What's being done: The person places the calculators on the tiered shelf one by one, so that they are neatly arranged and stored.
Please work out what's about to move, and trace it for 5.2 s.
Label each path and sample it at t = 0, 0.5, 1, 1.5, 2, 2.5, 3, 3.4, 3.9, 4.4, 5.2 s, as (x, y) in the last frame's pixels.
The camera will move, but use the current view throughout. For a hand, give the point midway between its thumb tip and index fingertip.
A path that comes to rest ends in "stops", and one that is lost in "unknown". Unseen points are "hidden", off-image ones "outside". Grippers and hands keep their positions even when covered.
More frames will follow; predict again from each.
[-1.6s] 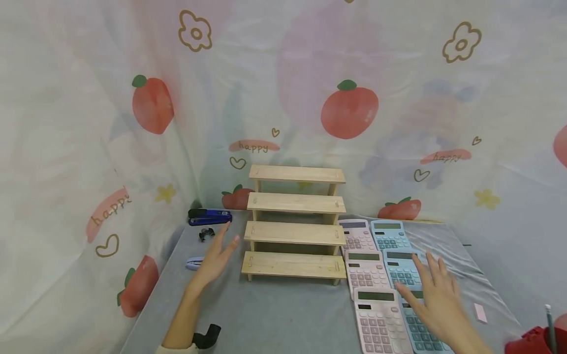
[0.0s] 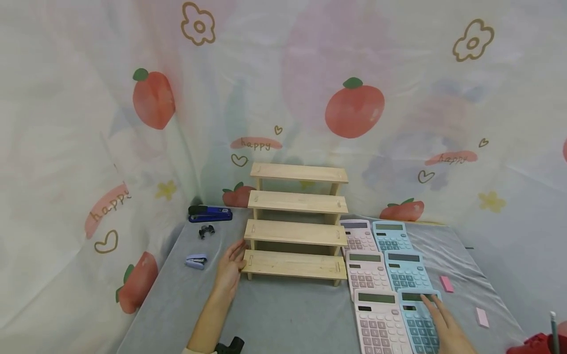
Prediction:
light blue calculator: (424, 322) (424, 322) (425, 319) (431, 314) (420, 278) (390, 225) (349, 190) (317, 174) (284, 168) (275, 166) (276, 165)
right hand: (422, 327) (425, 326) (429, 326) (436, 321) (426, 287) (397, 233) (355, 196) (320, 178) (283, 170) (266, 166) (280, 171)

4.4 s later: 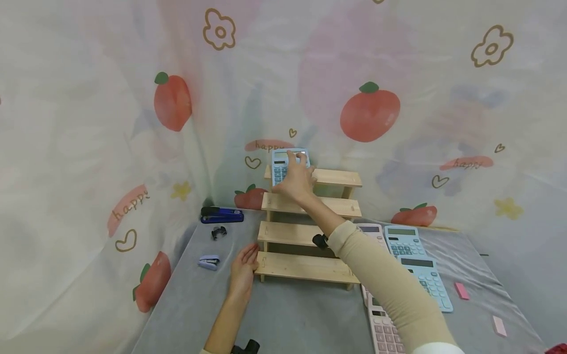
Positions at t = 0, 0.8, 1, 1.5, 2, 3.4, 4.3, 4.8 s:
pink calculator: (390, 328) (390, 328) (390, 328) (390, 328) (390, 328) (396, 301) (360, 188) (340, 169)
right hand: (280, 168) (294, 173) (308, 182) (361, 243) (393, 311) (392, 306) (355, 191) (332, 170)

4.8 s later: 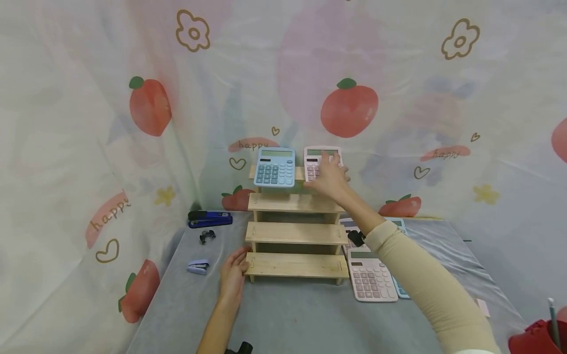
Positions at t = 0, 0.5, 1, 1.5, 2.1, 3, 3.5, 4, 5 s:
light blue calculator: (402, 285) (402, 285) (402, 285) (402, 285) (411, 272) (414, 269) (403, 254) (371, 238) (316, 219)
right hand: (315, 167) (316, 170) (352, 212) (393, 268) (408, 282) (413, 273) (403, 258) (374, 244) (316, 225)

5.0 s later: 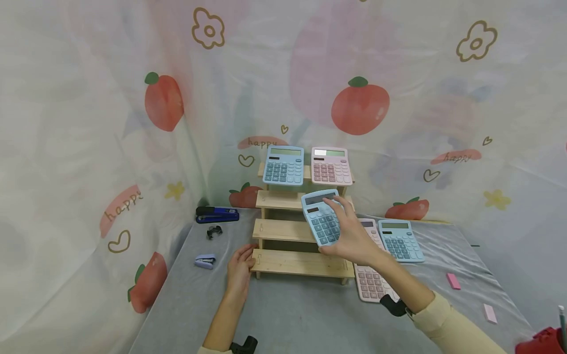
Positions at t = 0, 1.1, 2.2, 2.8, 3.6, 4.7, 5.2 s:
light blue calculator: (325, 218) (291, 203) (285, 200) stops
pink calculator: (375, 278) (375, 278) (375, 278) (375, 278) (374, 273) (361, 231) (335, 217)
right hand: (324, 225) (282, 208) (331, 235) (369, 277) (371, 280) (359, 237) (332, 223)

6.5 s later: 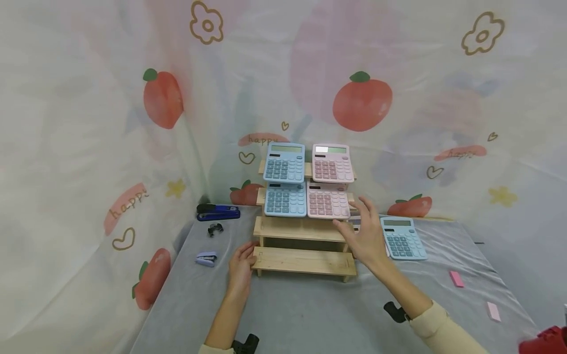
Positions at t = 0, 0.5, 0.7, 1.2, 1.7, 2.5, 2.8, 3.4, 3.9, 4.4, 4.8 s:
light blue calculator: (403, 239) (403, 239) (403, 239) (403, 238) (405, 237) (396, 235) (374, 242) (343, 252) (310, 246) (294, 236) (287, 229)
right hand: (346, 214) (381, 230) (391, 236) (402, 244) (408, 240) (400, 245) (378, 254) (345, 264) (311, 258) (286, 244) (278, 236)

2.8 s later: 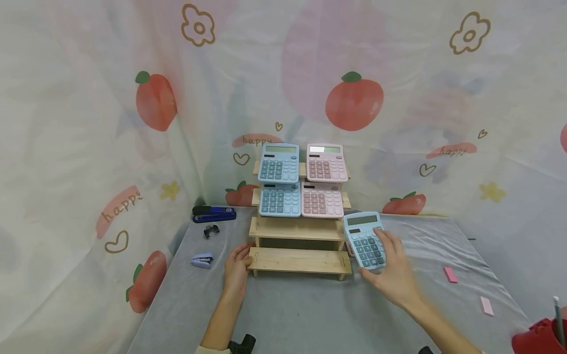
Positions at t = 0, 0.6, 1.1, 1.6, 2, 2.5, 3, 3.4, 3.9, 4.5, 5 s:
light blue calculator: (368, 240) (337, 251) (305, 245) (289, 236) (282, 229) stops
pink calculator: (362, 235) (362, 235) (362, 235) (362, 235) (362, 235) (362, 235) (362, 235) (362, 235) (361, 233) (370, 233) (381, 239)
right hand: (371, 252) (340, 262) (306, 257) (281, 244) (273, 236) (298, 240) (359, 231) (366, 239) (361, 242) (372, 241) (382, 249)

